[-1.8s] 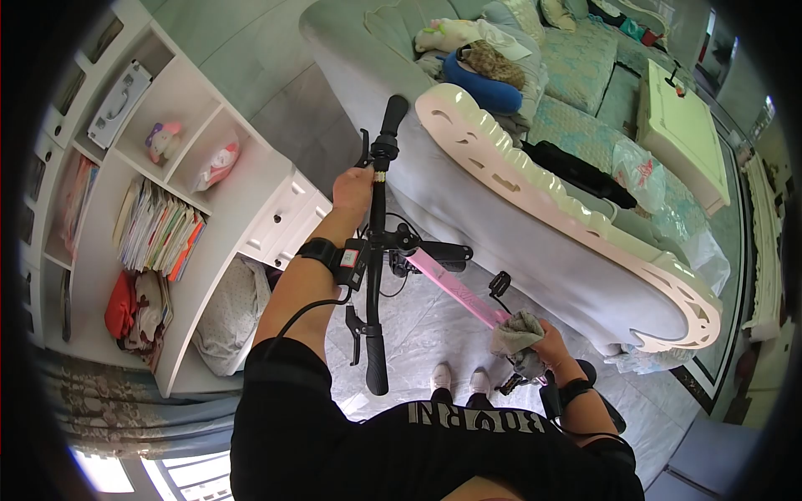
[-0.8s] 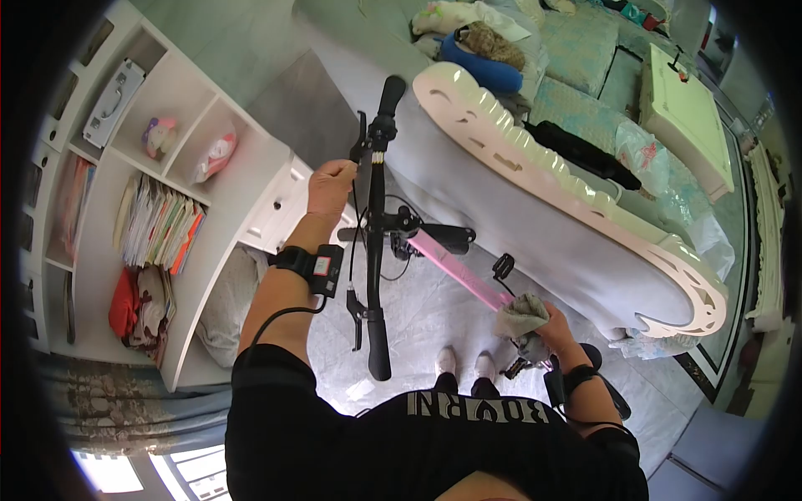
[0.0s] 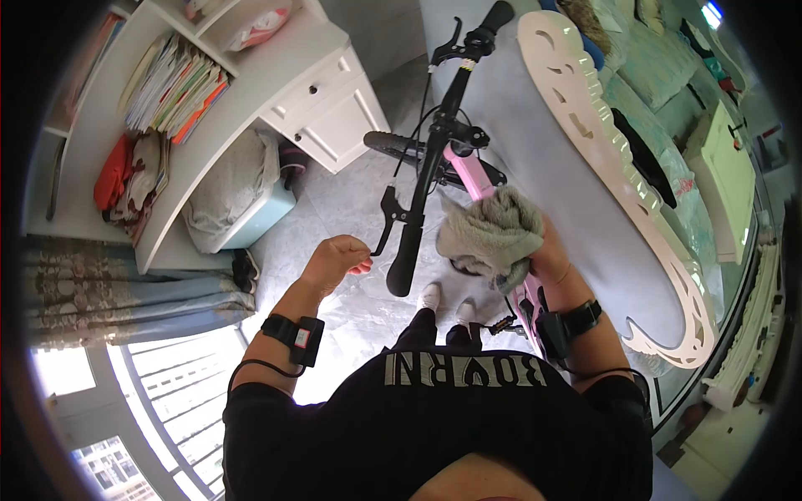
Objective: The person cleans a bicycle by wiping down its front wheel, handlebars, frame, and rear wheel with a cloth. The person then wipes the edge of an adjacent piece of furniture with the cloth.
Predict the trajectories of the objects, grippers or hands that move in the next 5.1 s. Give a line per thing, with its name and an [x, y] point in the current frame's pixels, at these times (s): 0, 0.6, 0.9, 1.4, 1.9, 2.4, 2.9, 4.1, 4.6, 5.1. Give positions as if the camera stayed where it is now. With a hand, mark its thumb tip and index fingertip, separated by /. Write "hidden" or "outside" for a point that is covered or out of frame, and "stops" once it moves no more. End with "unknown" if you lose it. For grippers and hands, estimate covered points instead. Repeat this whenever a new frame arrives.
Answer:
pink bicycle: [484, 190] [484, 190] [494, 211] [469, 122] [506, 192] [502, 201] [520, 203] [536, 191] [530, 213] [511, 190]
grey cleaning cloth: [491, 234] [377, 217] [410, 277] [484, 181] [405, 186] [535, 259] [504, 54] [511, 271] [512, 286] [496, 208]
left hand: [366, 253]/[366, 255] [348, 261]/[355, 266] [362, 223]/[363, 221] [410, 226]/[416, 238] [444, 276]/[437, 253] [389, 249]/[376, 228] [393, 241]/[375, 226] [395, 240]/[384, 228] [376, 246]/[368, 229] [376, 248]/[368, 233]
right hand: [504, 228]/[495, 199] [395, 259]/[391, 233] [438, 299]/[419, 282] [495, 192]/[493, 153] [425, 217]/[431, 197] [541, 255]/[538, 238] [523, 70]/[535, 37] [523, 276]/[518, 261] [530, 294]/[524, 286] [499, 196]/[493, 185]

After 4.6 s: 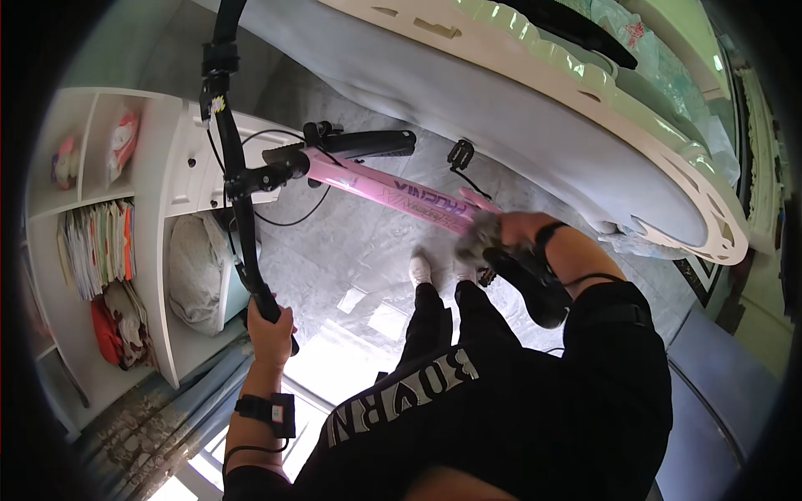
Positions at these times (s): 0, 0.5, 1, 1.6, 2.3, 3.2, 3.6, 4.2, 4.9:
pink bicycle: [407, 198] [376, 179] [376, 191] [361, 184] [384, 185] [392, 189] [395, 195] [396, 200] [403, 198]
grey cleaning cloth: [479, 239] [404, 177] [458, 211] [335, 142] [400, 177] [426, 144] [460, 179] [452, 146] [510, 210]
right hand: [501, 240]/[494, 232] [398, 164]/[389, 152] [459, 216]/[457, 211] [350, 158]/[339, 147] [415, 193]/[399, 181] [432, 145]/[427, 137] [476, 198]/[472, 196] [467, 159]/[461, 145] [514, 205]/[505, 202]

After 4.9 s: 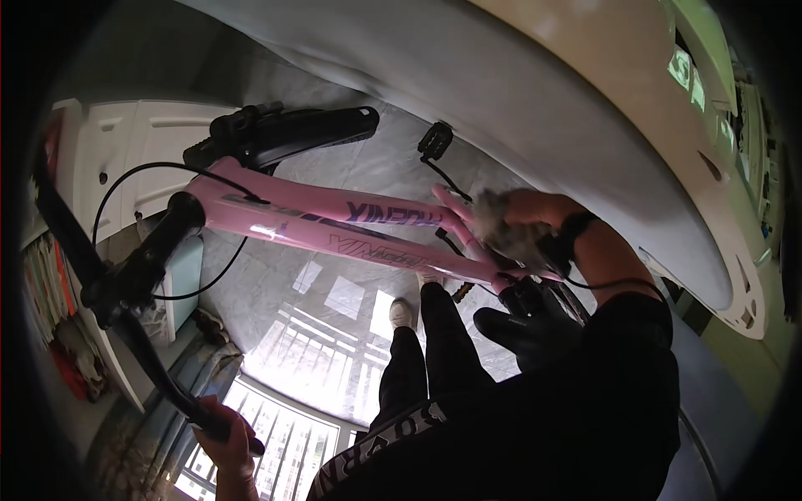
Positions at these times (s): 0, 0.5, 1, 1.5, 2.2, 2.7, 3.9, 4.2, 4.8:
pink bicycle: [363, 243] [354, 241] [345, 246] [292, 307] [358, 374] [409, 309] [409, 288] [409, 290] [403, 291]
grey cleaning cloth: [504, 228] [427, 175] [471, 244] [391, 247] [415, 461] [394, 315] [443, 227] [440, 223] [345, 261]
left hand: [238, 418]/[207, 393] [239, 418]/[206, 393] [252, 418]/[224, 393] [248, 410]/[225, 390] [398, 451]/[423, 429] [361, 321]/[368, 308] [472, 221]/[450, 220] [468, 226]/[447, 220] [315, 257]/[305, 221]
right hand: [510, 223]/[496, 214] [441, 206]/[434, 192] [481, 247]/[448, 236] [428, 292]/[419, 283] [439, 483]/[419, 466] [534, 359]/[520, 342] stops

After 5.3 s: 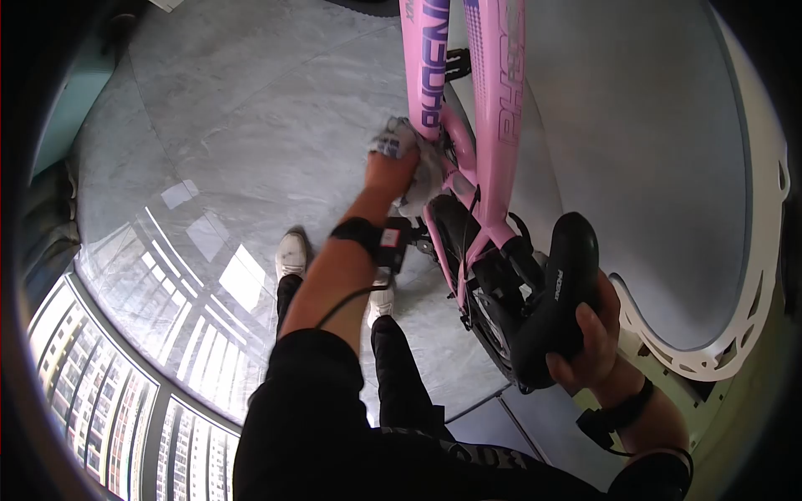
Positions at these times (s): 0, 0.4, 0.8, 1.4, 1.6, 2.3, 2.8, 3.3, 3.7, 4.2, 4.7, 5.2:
pink bicycle: [501, 100] [502, 108] [510, 107] [489, 104] [483, 96] [485, 98] [483, 107] [481, 106] [479, 103] [485, 114] [483, 111] [507, 91]
grey cleaning cloth: [409, 155] [382, 139] [423, 204] [401, 188] [378, 169] [427, 175] [423, 163] [388, 197] [400, 205] [421, 80] [403, 254] outside
left hand: [420, 150]/[395, 144] [399, 171]/[397, 139] [410, 229]/[405, 220] [407, 210]/[398, 199] [385, 194]/[365, 181] [436, 192]/[422, 170] [467, 195]/[470, 163] [376, 193]/[368, 177] [395, 180]/[400, 162] [441, 115]/[414, 79] [403, 232]/[404, 215] outside

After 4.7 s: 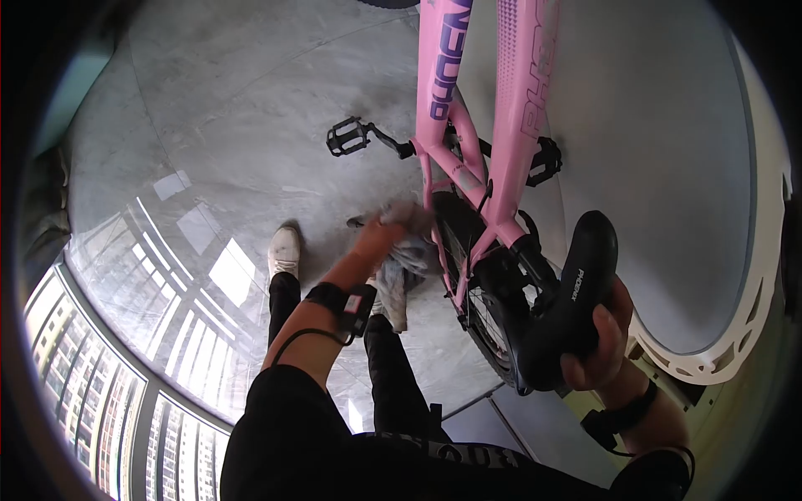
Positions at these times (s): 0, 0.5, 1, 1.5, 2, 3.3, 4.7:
pink bicycle: [519, 100] [523, 87] [522, 103] [525, 75] [564, 85] [578, 123] [549, 112]
grey cleaning cloth: [403, 250] outside [431, 154] [451, 132] hidden [466, 321] [448, 279]
left hand: [404, 228]/[406, 211] outside [437, 190]/[440, 164] [454, 102]/[482, 83] unknown
right hand: [569, 354]/[603, 306] [572, 351]/[606, 305] [571, 348]/[603, 306] [571, 351]/[606, 310] [584, 359]/[624, 322] [579, 351]/[613, 324] [578, 348]/[609, 314]

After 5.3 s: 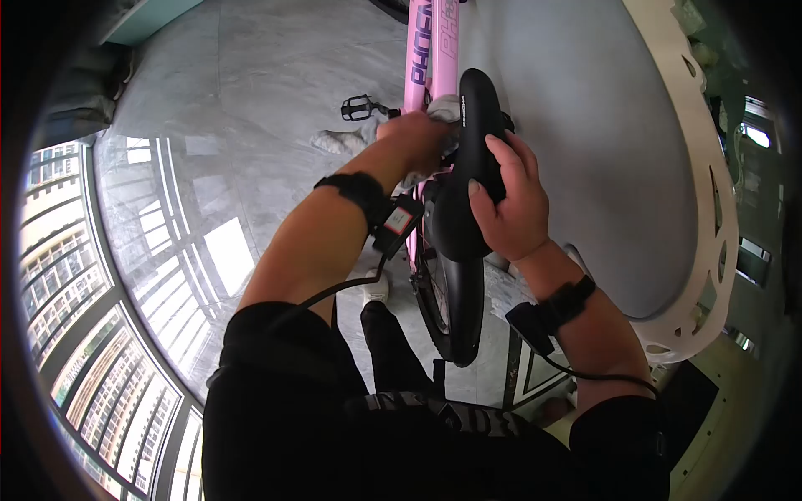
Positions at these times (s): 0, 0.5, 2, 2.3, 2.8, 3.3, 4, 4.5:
pink bicycle: [446, 63] [430, 21] [420, 79] [426, 95] [432, 78] [436, 66] [433, 56] [423, 65]
grey cleaning cloth: [420, 125] [442, 78] [366, 171] [394, 126] [392, 237] [399, 112] [427, 139] [437, 136]
left hand: [437, 162]/[441, 138] [429, 119]/[437, 87] [365, 166]/[369, 153] [414, 152]/[398, 129] [405, 247]/[397, 242] [410, 143]/[397, 120] [420, 181]/[422, 159] [439, 185]/[439, 140]

